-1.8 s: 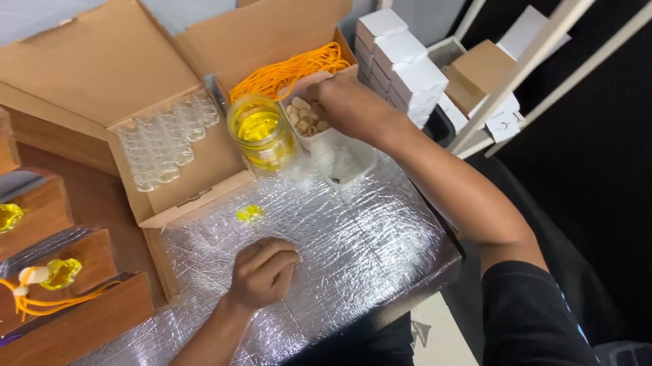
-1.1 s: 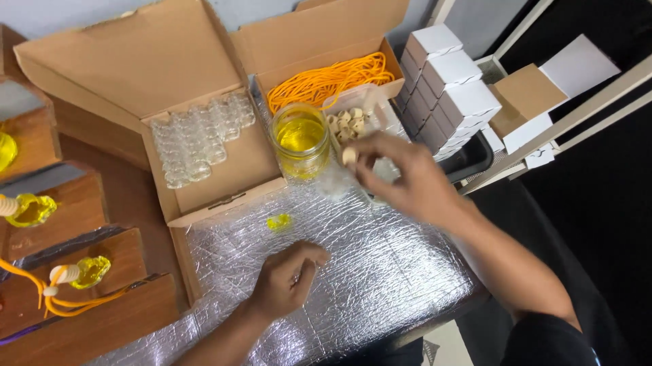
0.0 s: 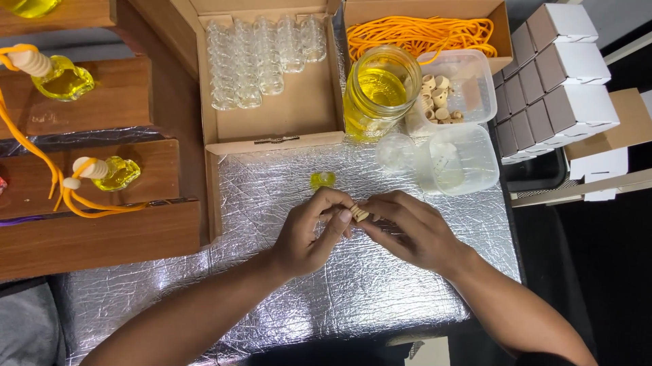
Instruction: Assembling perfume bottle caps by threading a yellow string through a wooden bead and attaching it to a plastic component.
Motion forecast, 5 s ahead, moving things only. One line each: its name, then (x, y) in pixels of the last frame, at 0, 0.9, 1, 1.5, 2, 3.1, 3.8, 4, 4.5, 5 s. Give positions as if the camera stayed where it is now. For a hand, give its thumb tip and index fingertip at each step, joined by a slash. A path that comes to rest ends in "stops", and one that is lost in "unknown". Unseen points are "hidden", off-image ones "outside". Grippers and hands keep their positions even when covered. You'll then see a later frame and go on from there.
left hand: (343, 214)/(354, 211) (350, 217)/(346, 204) (350, 214)/(345, 201) (348, 212)/(345, 201) (342, 210)/(346, 201) (344, 210)/(353, 209) (354, 221)/(353, 199) (351, 219)/(354, 201) (352, 223)/(362, 208) (353, 228)/(362, 216)
right hand: (363, 222)/(359, 209) (363, 214)/(354, 205) (358, 222)/(354, 206) (363, 215)/(365, 200) (366, 213)/(361, 198) (366, 219)/(354, 204) (364, 221)/(357, 204) (354, 233)/(361, 209) (480, 127)/(465, 119) (443, 60)/(447, 47)

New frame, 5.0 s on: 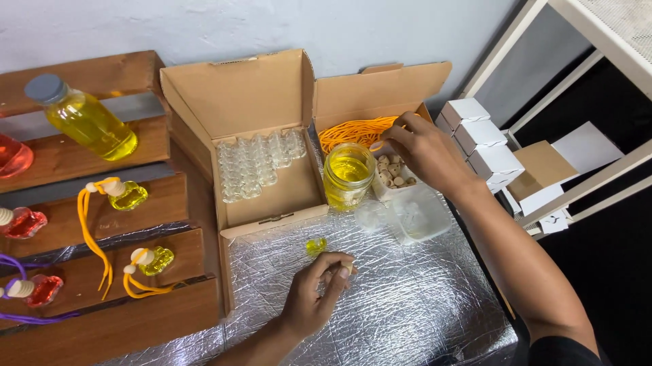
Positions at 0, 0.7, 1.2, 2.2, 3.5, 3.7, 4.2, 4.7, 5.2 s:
ridged wooden bead cap: (347, 266) (343, 268) (327, 269) (295, 254) (299, 250) (310, 253) (317, 247) (320, 242) (324, 245)
orange-yellow string: hidden (385, 214) (389, 270) (395, 253) (374, 294) (372, 293) (386, 233) stops
left hand: (345, 274)/(351, 265) (338, 272)/(345, 263) (323, 272)/(332, 261) (291, 258)/(296, 247) (295, 253)/(302, 239) (300, 256)/(312, 242) (314, 251)/(318, 245) (317, 248)/(318, 238) (321, 250)/(322, 239)
right hand: (384, 146)/(386, 138) (384, 257)/(377, 252) (365, 320)/(366, 311) (328, 275)/(332, 265) (329, 248)/(330, 247) (340, 246)/(337, 243) (348, 264)/(348, 259) (341, 258)/(346, 253) (343, 255)/(345, 252)

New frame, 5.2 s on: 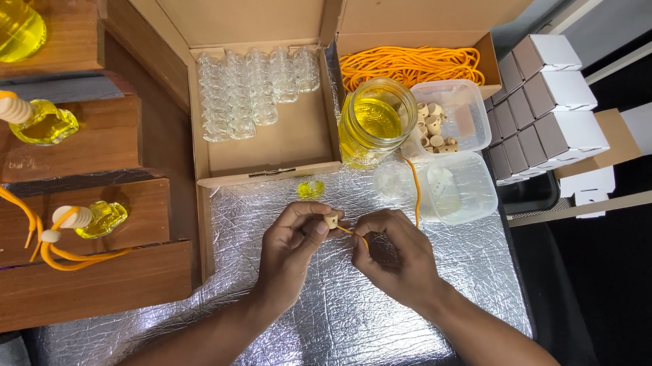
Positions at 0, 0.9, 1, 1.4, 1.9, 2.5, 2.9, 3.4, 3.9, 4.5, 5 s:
ridged wooden bead cap: (331, 221) (337, 231) (339, 234) (339, 241) (336, 240) (338, 243) (336, 242) (337, 222) (337, 223) (345, 231) (352, 225)
orange-yellow string: (418, 217) (419, 218) (419, 218) (386, 286) (389, 289) (391, 290) (389, 290) (389, 284) (389, 284) (362, 236) (367, 229)
left hand: (327, 227)/(330, 213) (342, 246)/(335, 222) (345, 247)/(338, 224) (352, 252)/(335, 235) (349, 250)/(330, 231) (350, 251)/(334, 236) (350, 251)/(332, 234) (327, 232)/(331, 213) (323, 225)/(326, 221) (326, 227)/(330, 224) (316, 224)/(322, 224)
right hand: (355, 239)/(359, 238) (348, 238)/(352, 230) (349, 238)/(351, 229) (347, 238)/(336, 225) (343, 237)/(335, 229) (345, 234)/(335, 231) (344, 235)/(334, 230) (353, 224)/(348, 216) (351, 225)/(347, 214) (343, 239)/(337, 218) (347, 233)/(345, 213)

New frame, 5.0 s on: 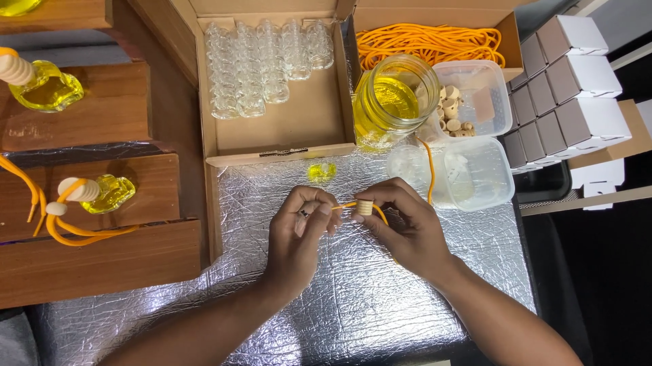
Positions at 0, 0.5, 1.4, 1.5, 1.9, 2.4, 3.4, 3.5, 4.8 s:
ridged wooden bead cap: (365, 207) (362, 210) (381, 199) (382, 199) (368, 209) (364, 207) (374, 206) (370, 211) (373, 206)
orange-yellow string: (380, 212) (379, 214) (394, 201) (395, 201) (383, 211) (380, 208) (360, 211) (356, 216) (354, 211)
left hand: (328, 206)/(333, 207) (346, 209)/(352, 206) (348, 240)/(367, 198) (348, 243)/(367, 197) (353, 219)/(363, 202) (343, 209)/(354, 197) (342, 225)/(363, 199) (341, 217)/(363, 199) (339, 231)/(358, 199)
right hand: (359, 216)/(358, 195) (358, 215)/(356, 194) (378, 202)/(378, 182) (379, 201)/(380, 181) (365, 212)/(362, 192) (366, 211)/(362, 192) (375, 208)/(374, 191) (370, 212)/(367, 193) (372, 204)/(370, 189)

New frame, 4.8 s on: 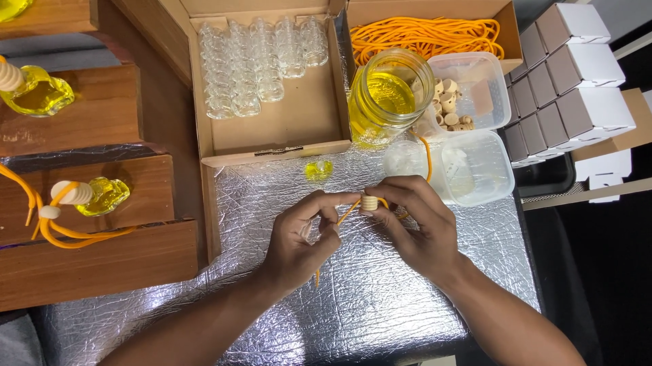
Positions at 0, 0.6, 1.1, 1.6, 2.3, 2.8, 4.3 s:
ridged wooden bead cap: (369, 203) (365, 206) (366, 206) (369, 205) (360, 214) (333, 193) (348, 221)
orange-yellow string: (350, 209) (353, 211) (351, 211) (350, 213) (339, 218) (346, 203) (328, 271)
left hand: (336, 230)/(354, 197) (344, 217)/(358, 196) (340, 222)/(353, 200) (334, 235)/(354, 205) (348, 222)/(351, 207) (330, 203)/(324, 188) (347, 214)/(347, 202)
right hand: (368, 202)/(365, 187) (366, 207)/(362, 190) (366, 206)/(364, 190) (370, 206)/(367, 190) (363, 216)/(360, 201) (347, 250)/(338, 247) (354, 227)/(350, 206)

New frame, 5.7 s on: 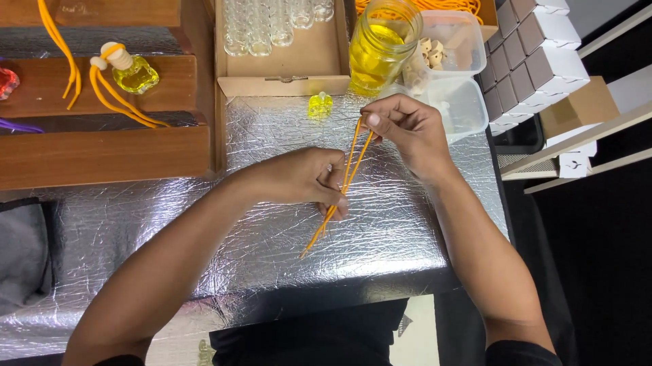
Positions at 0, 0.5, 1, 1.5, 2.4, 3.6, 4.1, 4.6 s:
ridged wooden bead cap: (366, 119) (358, 124) (338, 142) (336, 133) (338, 133) (339, 131) (336, 154) (332, 158)
orange-yellow string: (346, 183) (342, 189) (341, 194) (334, 181) (332, 180) (329, 179) (321, 193) (325, 200)
left hand: (342, 201)/(339, 189) (339, 217)/(331, 204) (331, 141)/(326, 132) (320, 134)/(328, 126) (319, 134)/(330, 123) (316, 136)/(332, 121) (320, 145)/(325, 141) (323, 155)/(338, 140)
right hand: (366, 116)/(364, 108) (359, 123)/(356, 114) (340, 142)/(337, 133) (341, 142)/(335, 125) (339, 143)/(335, 123) (342, 141)/(339, 123) (338, 159)/(338, 144) (336, 160)/(334, 148)

